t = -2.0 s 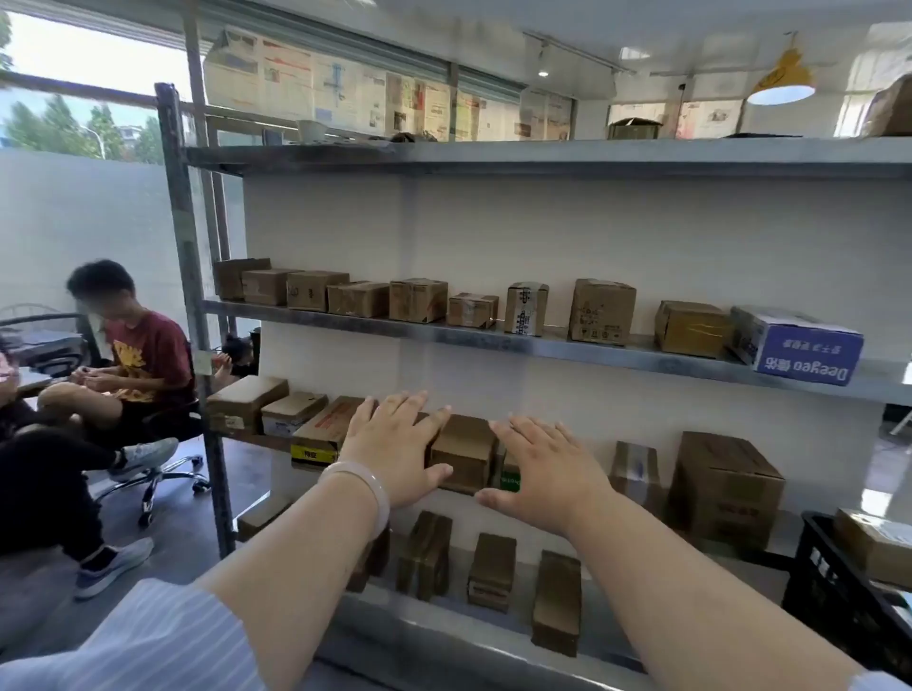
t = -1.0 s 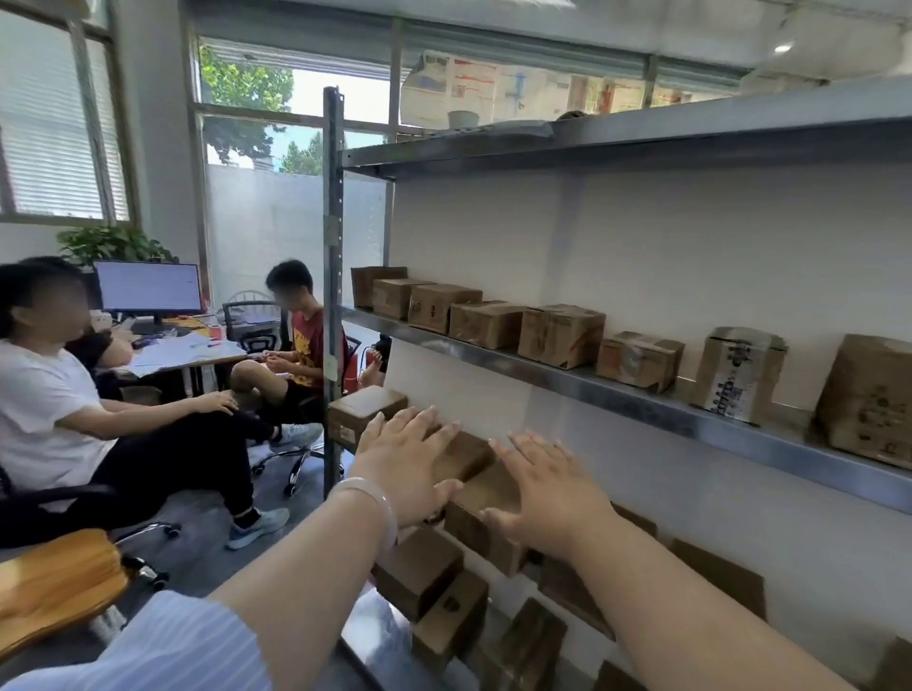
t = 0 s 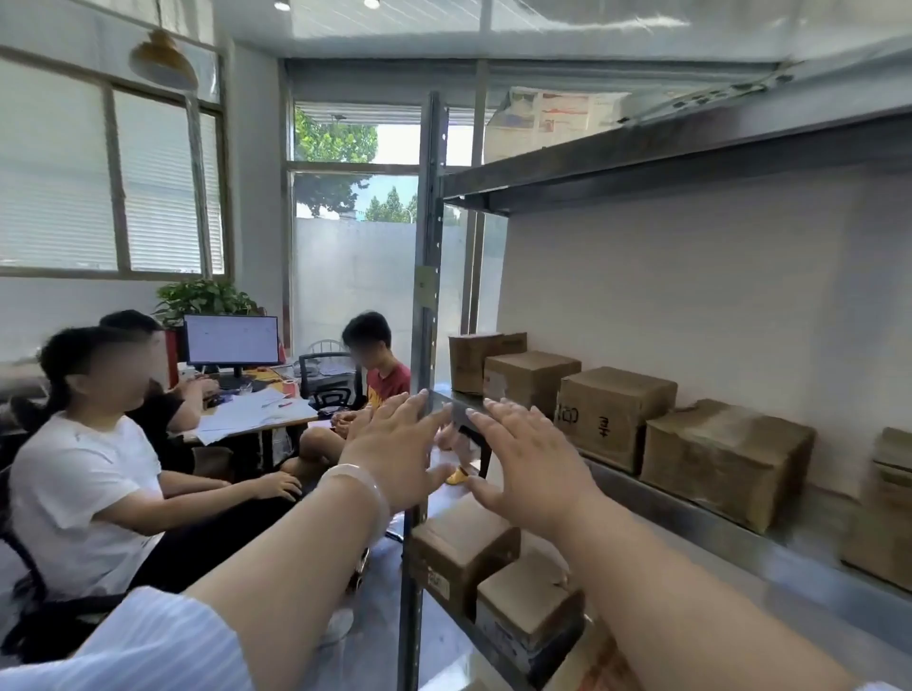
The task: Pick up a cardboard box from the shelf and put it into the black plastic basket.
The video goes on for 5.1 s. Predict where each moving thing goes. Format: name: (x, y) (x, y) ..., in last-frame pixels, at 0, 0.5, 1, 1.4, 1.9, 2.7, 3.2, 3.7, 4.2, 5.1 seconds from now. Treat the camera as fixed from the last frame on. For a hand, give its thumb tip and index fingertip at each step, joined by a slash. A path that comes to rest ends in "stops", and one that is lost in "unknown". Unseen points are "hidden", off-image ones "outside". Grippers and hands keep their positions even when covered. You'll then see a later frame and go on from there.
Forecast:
cardboard box with blue note: (482, 358) (482, 358) (482, 358) (488, 352) (469, 297) (497, 311) (523, 317) (581, 340) outside hidden
left hand: (458, 455)/(452, 391) (462, 378)/(456, 338) (470, 348)/(468, 321) (482, 345)/(479, 328) (455, 308)/(443, 283) (486, 338)/(466, 301) (479, 327)/(489, 301) (548, 362)/(552, 305) outside unknown
right hand: (462, 469)/(468, 398) (479, 396)/(482, 353) (475, 353)/(490, 326) (476, 355)/(500, 337) (492, 328)/(520, 311) (487, 328)/(497, 299) (516, 333)/(540, 296) (531, 354)/(579, 305) unknown

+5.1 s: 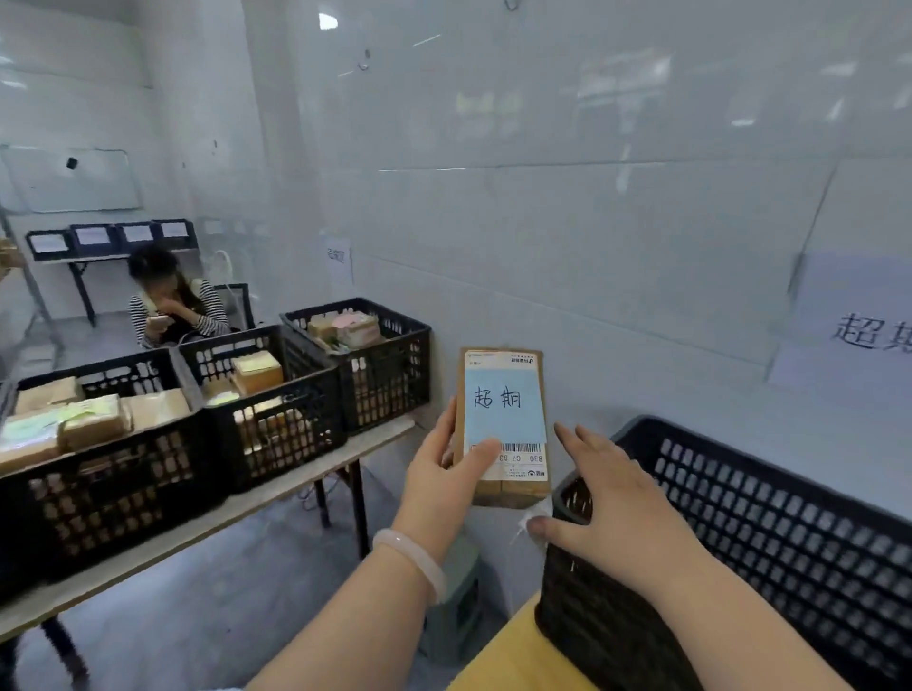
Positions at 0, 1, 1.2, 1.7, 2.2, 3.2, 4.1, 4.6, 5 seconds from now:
cardboard box with blue note: (503, 426) (685, 503) (682, 518) (669, 534) (671, 527) (667, 490) hidden hidden hidden
left hand: (492, 445)/(462, 398) (687, 499)/(677, 479) (684, 510)/(671, 494) (653, 532)/(639, 508) (668, 555)/(648, 500) (627, 468)/(623, 421) outside unknown
right hand: (526, 513)/(562, 410) (711, 527)/(756, 487) (716, 533)/(742, 502) (709, 547)/(723, 531) (707, 545)/(717, 528) (646, 479)/(659, 433) outside unknown

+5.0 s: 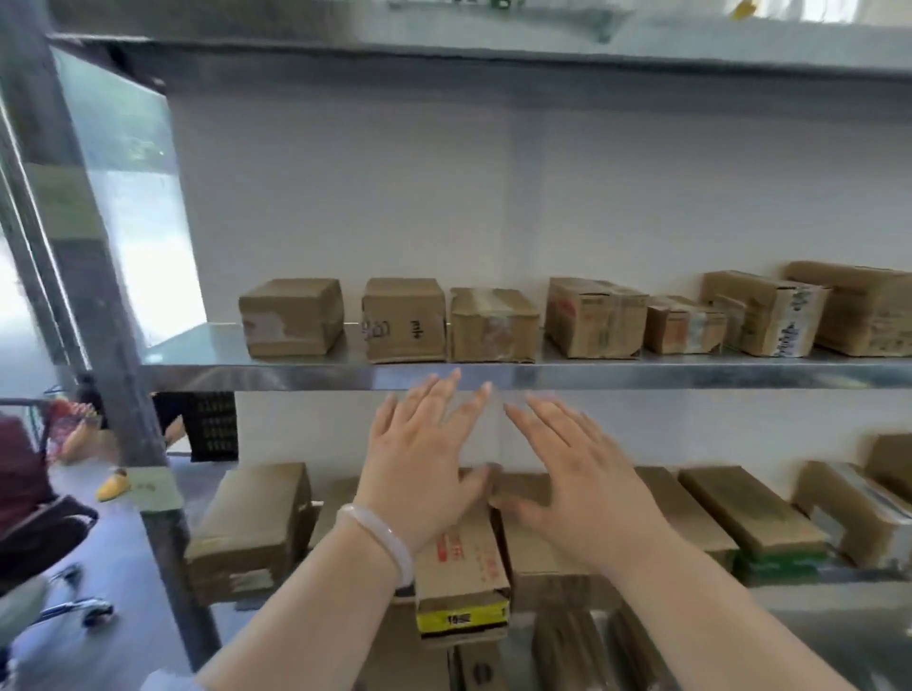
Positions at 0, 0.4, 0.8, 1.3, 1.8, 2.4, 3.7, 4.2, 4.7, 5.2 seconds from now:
cardboard box with white numbered label: (292, 316) (292, 316) (292, 316) (300, 312) (254, 248) (255, 266) (238, 290) (231, 311) (221, 304) (221, 304)
left hand: (496, 453)/(485, 369) (292, 385)/(282, 313) (255, 293)/(245, 259) (266, 284)/(257, 271) (222, 262)/(195, 224) (254, 269)/(236, 242) (209, 282)/(214, 259) (230, 285)/(230, 282) (320, 250)/(317, 218) (371, 275)/(369, 271)
right hand: (488, 489)/(503, 393) (264, 389)/(274, 314) (239, 333)/(251, 277) (264, 315)/(273, 268) (255, 253)/(295, 227) (227, 309)/(257, 249) (243, 309)/(273, 267) (235, 306)/(259, 276) (332, 234)/(345, 209) (403, 260)/(413, 238)

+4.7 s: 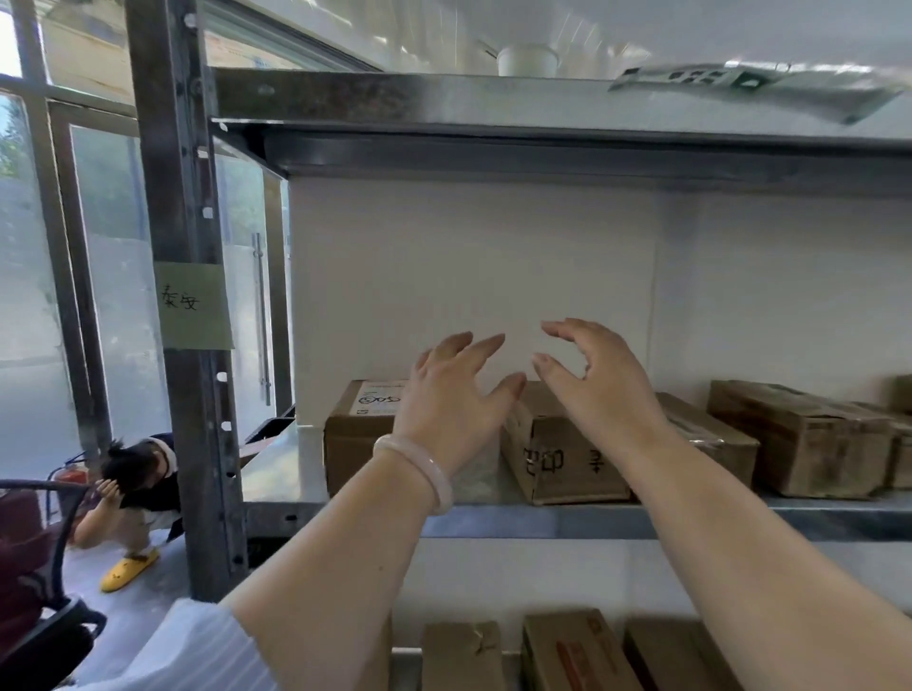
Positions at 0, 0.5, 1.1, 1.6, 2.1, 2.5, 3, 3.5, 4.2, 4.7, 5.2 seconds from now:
cardboard box with green note: (563, 449) (576, 439) (559, 365) (555, 354) (549, 366) (551, 372) (562, 385) outside hidden hidden hidden
left hand: (518, 369)/(501, 325) (556, 393)/(536, 382) (523, 377)/(507, 329) (522, 385)/(498, 329) (563, 393)/(494, 328) (519, 390)/(499, 339) (555, 423)/(498, 348) outside unknown
right hand: (536, 350)/(540, 315) (615, 380)/(614, 348) (623, 353)/(617, 334) (579, 384)/(599, 338) (600, 385)/(615, 341) (609, 390)/(596, 351) (613, 424)/(641, 355) outside unknown

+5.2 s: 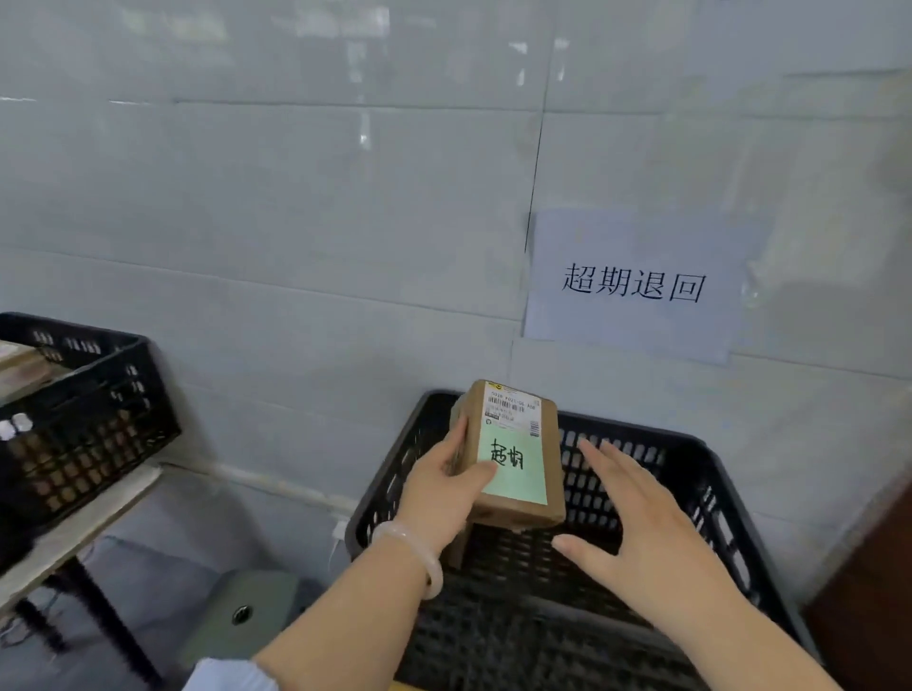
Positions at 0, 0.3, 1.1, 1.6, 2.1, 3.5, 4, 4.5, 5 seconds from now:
cardboard box with green note: (507, 454) (525, 474) (535, 493) (529, 492) (516, 495) (453, 676) hidden hidden hidden
left hand: (493, 464)/(473, 413) (513, 477)/(491, 444) (530, 500)/(515, 470) (511, 503)/(504, 470) (505, 534)/(490, 476) outside unknown
right hand: (554, 530)/(590, 426) (559, 495)/(579, 422) (552, 487)/(558, 448) (552, 488)/(555, 454) (551, 489)/(552, 457) outside unknown

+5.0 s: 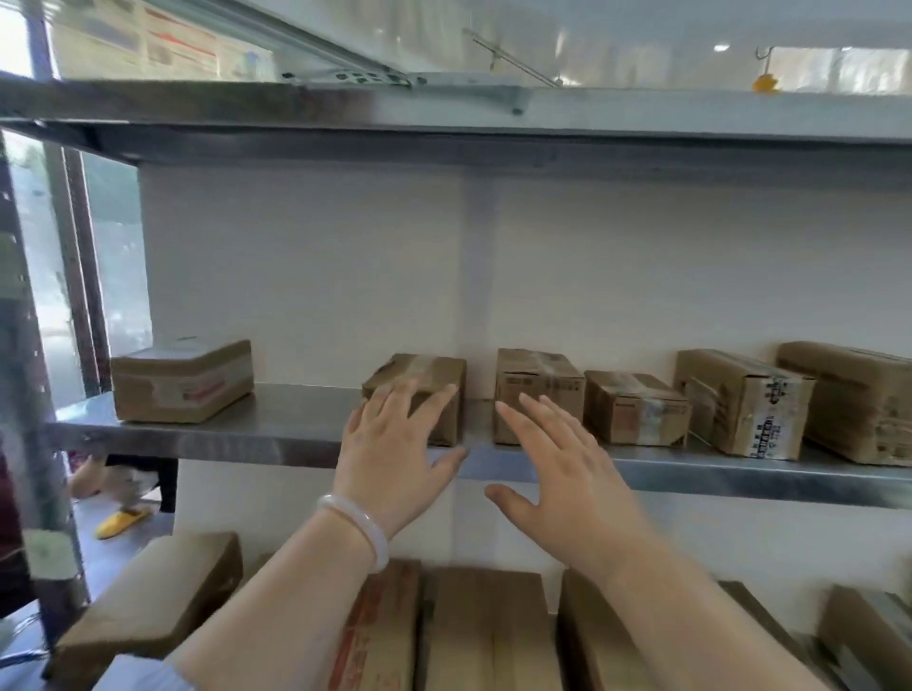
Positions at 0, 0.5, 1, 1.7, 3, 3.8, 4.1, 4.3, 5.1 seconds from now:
cardboard box with clear tape strip: (420, 395) (415, 395) (407, 376) (393, 327) (375, 323) (347, 388) stops
left hand: (467, 440)/(452, 378) (412, 363)/(399, 358) (398, 387)/(392, 354) (394, 361)/(370, 324) (354, 352)/(336, 316) (344, 375)/(339, 361) (358, 362)/(351, 337) (447, 355)/(444, 320) (534, 371)/(517, 346)
right hand: (485, 474)/(501, 389) (414, 423)/(438, 368) (419, 384)/(446, 344) (393, 366)/(429, 316) (394, 370)/(423, 317) (362, 405)/(381, 370) (385, 383)/(398, 337) (449, 348)/(455, 304) (579, 367)/(582, 332)

